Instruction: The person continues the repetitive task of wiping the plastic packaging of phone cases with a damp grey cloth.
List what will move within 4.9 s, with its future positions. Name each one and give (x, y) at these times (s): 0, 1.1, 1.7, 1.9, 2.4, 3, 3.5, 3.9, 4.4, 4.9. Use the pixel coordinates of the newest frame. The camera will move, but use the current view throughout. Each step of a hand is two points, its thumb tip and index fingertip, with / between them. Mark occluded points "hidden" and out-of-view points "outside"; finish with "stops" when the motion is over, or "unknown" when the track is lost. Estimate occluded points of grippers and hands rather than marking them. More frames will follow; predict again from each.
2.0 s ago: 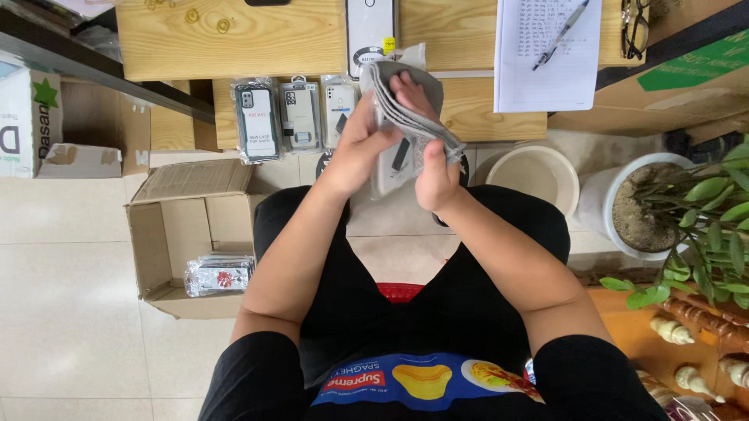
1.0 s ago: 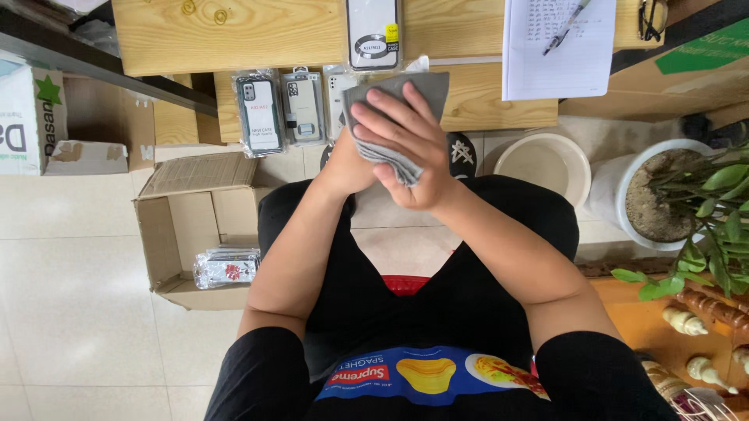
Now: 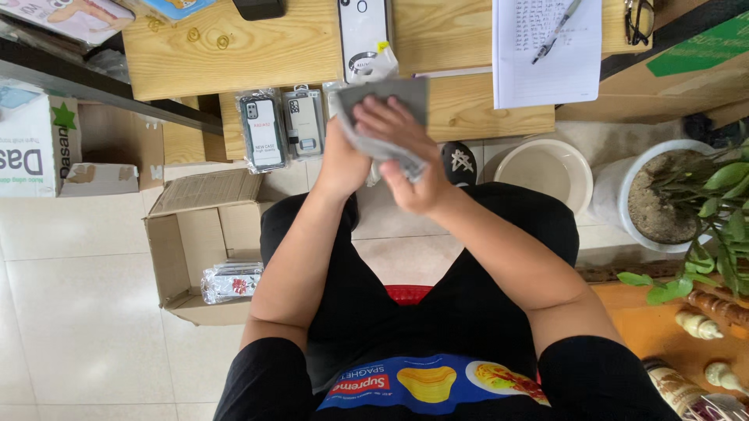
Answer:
folded grey cloth: (386, 117) (396, 99) (421, 86) (422, 98) (378, 126) (405, 106) (379, 115) (415, 107) (381, 120) (414, 101)
white phone case in clear plastic bag: (377, 129) (378, 155) (380, 148) (379, 147) (373, 163) (369, 153) (370, 143) (393, 159) (388, 159) (370, 150)
left hand: (382, 126)/(392, 108) (390, 152)/(379, 86) (387, 149)/(383, 86) (389, 147)/(377, 78) (401, 153)/(400, 147) (377, 145)/(380, 107) (382, 144)/(398, 126) (403, 161)/(401, 109) (397, 143)/(399, 113) (359, 131)/(375, 98)
right hand: (383, 165)/(356, 131) (401, 143)/(379, 100) (427, 106)/(399, 78) (422, 144)/(412, 96) (366, 188)/(342, 139) (414, 125)/(401, 88) (375, 148)/(364, 108) (416, 107)/(409, 71) (377, 189)/(345, 140) (433, 110)/(405, 92)

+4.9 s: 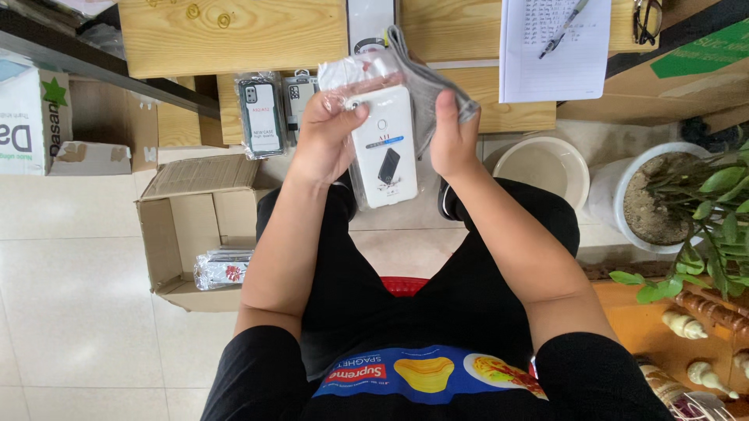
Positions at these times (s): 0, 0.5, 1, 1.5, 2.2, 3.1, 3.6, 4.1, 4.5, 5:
folded grey cloth: (426, 88) (376, 104) (367, 118) (383, 106) (452, 71) (461, 60) (367, 113) (449, 54) (363, 140) (432, 71)
white phone case in clear plastic bag: (379, 136) (367, 107) (358, 71) (358, 70) (369, 62) (373, 64) (364, 62) (424, 124) (353, 67) (416, 126)
left hand: (370, 115)/(387, 83) (332, 65)/(363, 33) (281, 67)/(366, 60) (333, 80)/(353, 51) (381, 96)/(368, 67) (396, 101)/(397, 77) (331, 85)/(395, 59) (421, 161)/(438, 95) (318, 67)/(374, 54) (427, 136)/(425, 82)
right hand: (445, 97)/(416, 79) (352, 167)/(342, 111) (355, 169)/(341, 121) (363, 162)/(343, 122) (467, 69)/(448, 59) (454, 72)/(449, 59) (356, 189)/(333, 136) (471, 72)/(456, 24) (357, 208)/(333, 150) (427, 97)/(432, 37)

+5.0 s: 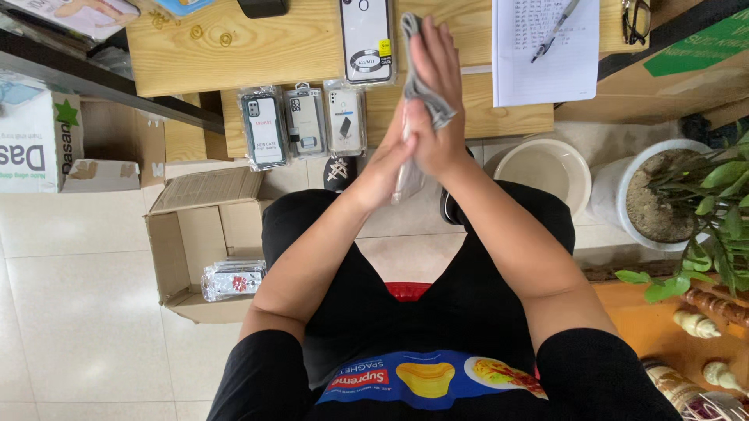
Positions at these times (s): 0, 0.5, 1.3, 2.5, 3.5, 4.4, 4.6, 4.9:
folded grey cloth: (421, 76) (415, 106) (447, 77) (364, 132) (391, 121) (427, 82) (426, 84) (452, 79)
white phone case in clear plastic bag: (408, 129) (322, 77) (381, 99) (354, 70) (342, 79) (415, 131) (409, 123) (366, 89)
left hand: (418, 139)/(416, 86) (286, 83)/(320, 54) (346, 103)/(372, 82) (302, 78)/(363, 59) (340, 71)/(328, 27) (416, 129)/(422, 78) (424, 140)/(414, 83) (336, 78)/(351, 61)
right hand: (417, 100)/(419, 44) (413, 146)/(410, 95) (485, 68)/(470, 46) (341, 186)/(331, 127) (413, 139)/(379, 94) (440, 103)/(423, 47) (445, 94)/(417, 50) (458, 88)/(438, 41)

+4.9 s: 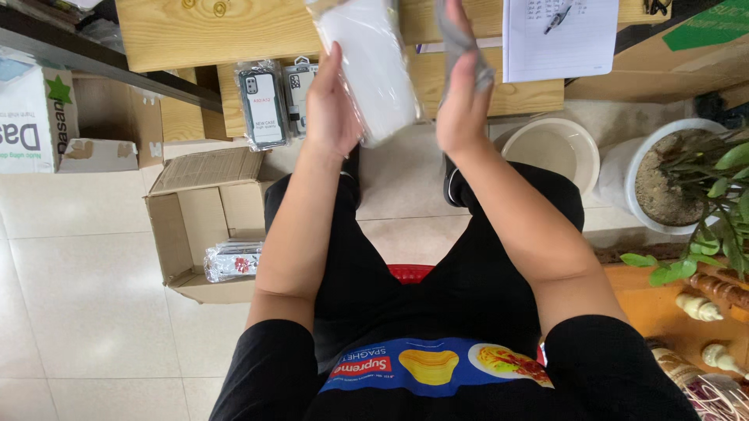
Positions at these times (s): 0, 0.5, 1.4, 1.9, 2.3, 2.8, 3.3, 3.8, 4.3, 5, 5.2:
folded grey cloth: (461, 53) (401, 72) (386, 101) (446, 50) (391, 77) (385, 86) (400, 56) (425, 60) (390, 62) (417, 58) (389, 74)
white phone case in clear plastic bag: (369, 64) (392, 64) (321, 47) (400, 102) (387, 106) (381, 112) (381, 118) (373, 92) (374, 110) (387, 121) (382, 126)
left hand: (336, 52)/(353, 33) (359, 73)/(407, 50) (322, 49)/(322, 25) (406, 112)/(404, 66) (408, 101)/(407, 63) (392, 114)/(397, 125) (389, 120)/(389, 75) (376, 100)/(378, 50) (392, 106)/(394, 54) (395, 113)/(387, 40) (386, 119)/(390, 86)
right hand: (467, 62)/(446, 10) (365, 118)/(367, 62) (380, 129)/(373, 85) (449, 50)/(447, 5) (364, 144)/(351, 103) (358, 155)/(339, 120) (394, 96)/(385, 53) (442, 51)/(439, 80) (388, 96)/(389, 50) (412, 112)/(395, 57) (390, 129)/(362, 79)

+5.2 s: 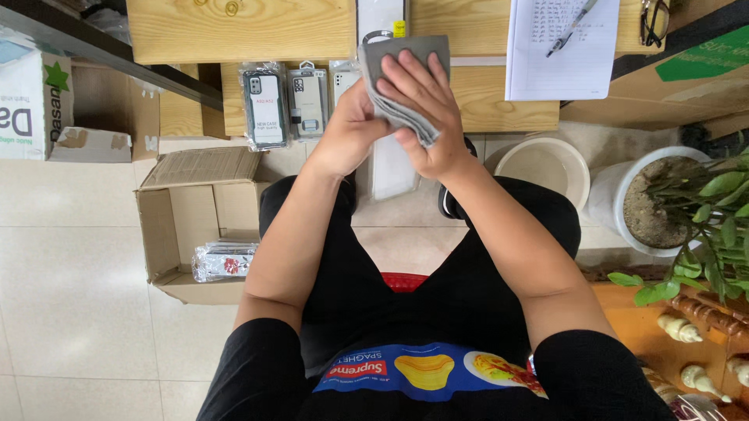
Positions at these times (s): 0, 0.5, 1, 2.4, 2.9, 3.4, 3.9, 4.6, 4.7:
folded grey cloth: (405, 84) (406, 85) (445, 79) (400, 94) (439, 78) (410, 81) (445, 71) (405, 81) (416, 82)
white phone case in clear plastic bag: (392, 134) (394, 135) (383, 114) (394, 140) (406, 145) (396, 135) (406, 145) (402, 152) (397, 152)
left hand: (396, 127)/(403, 97) (397, 133)/(401, 70) (368, 126)/(382, 40) (397, 138)/(398, 129) (405, 151)/(415, 80) (396, 138)/(394, 57) (402, 137)/(409, 69) (395, 140)/(398, 110) (392, 136)/(399, 100)
right hand: (403, 137)/(378, 88) (404, 128)/(389, 88) (486, 81)/(480, 71) (399, 142)/(376, 91) (444, 79)/(432, 53) (409, 103)/(409, 63) (467, 57)/(451, 69) (418, 126)/(391, 105) (434, 113)/(407, 91)

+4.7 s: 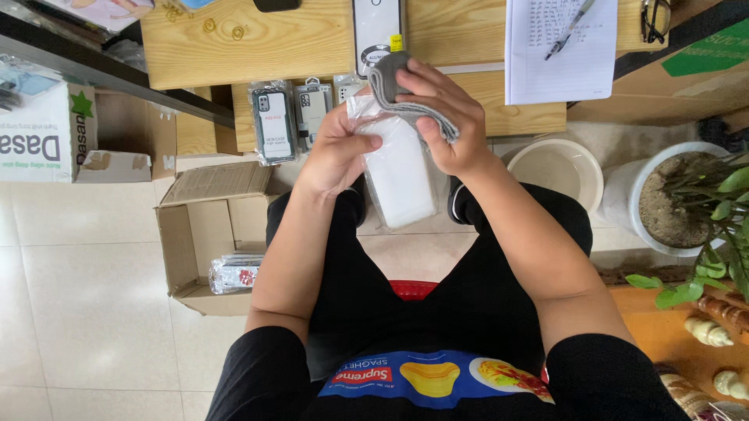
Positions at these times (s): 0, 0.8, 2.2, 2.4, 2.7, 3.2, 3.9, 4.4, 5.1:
folded grey cloth: (405, 94) (400, 153) (486, 60) (473, 71) (385, 121) (470, 51) (379, 148) (471, 59) (425, 74)
white phone case in clear plastic bag: (392, 161) (330, 93) (424, 101) (370, 62) (377, 56) (451, 110) (349, 56) (422, 107) (421, 71)
left hand: (386, 146)/(392, 111) (289, 65)/(283, 40) (405, 123)/(419, 98) (342, 87)/(383, 62) (354, 94)/(385, 92) (446, 147)/(458, 103) (338, 73)/(331, 46) (423, 125)/(410, 82) (400, 113)/(421, 91)
right hand: (424, 122)/(398, 102) (400, 122)/(391, 126) (514, 52)/(525, 41) (481, 96)/(471, 47) (359, 175)/(346, 116) (476, 66)/(470, 13) (384, 177)/(368, 138) (478, 79)/(467, 32) (404, 135)/(394, 71)

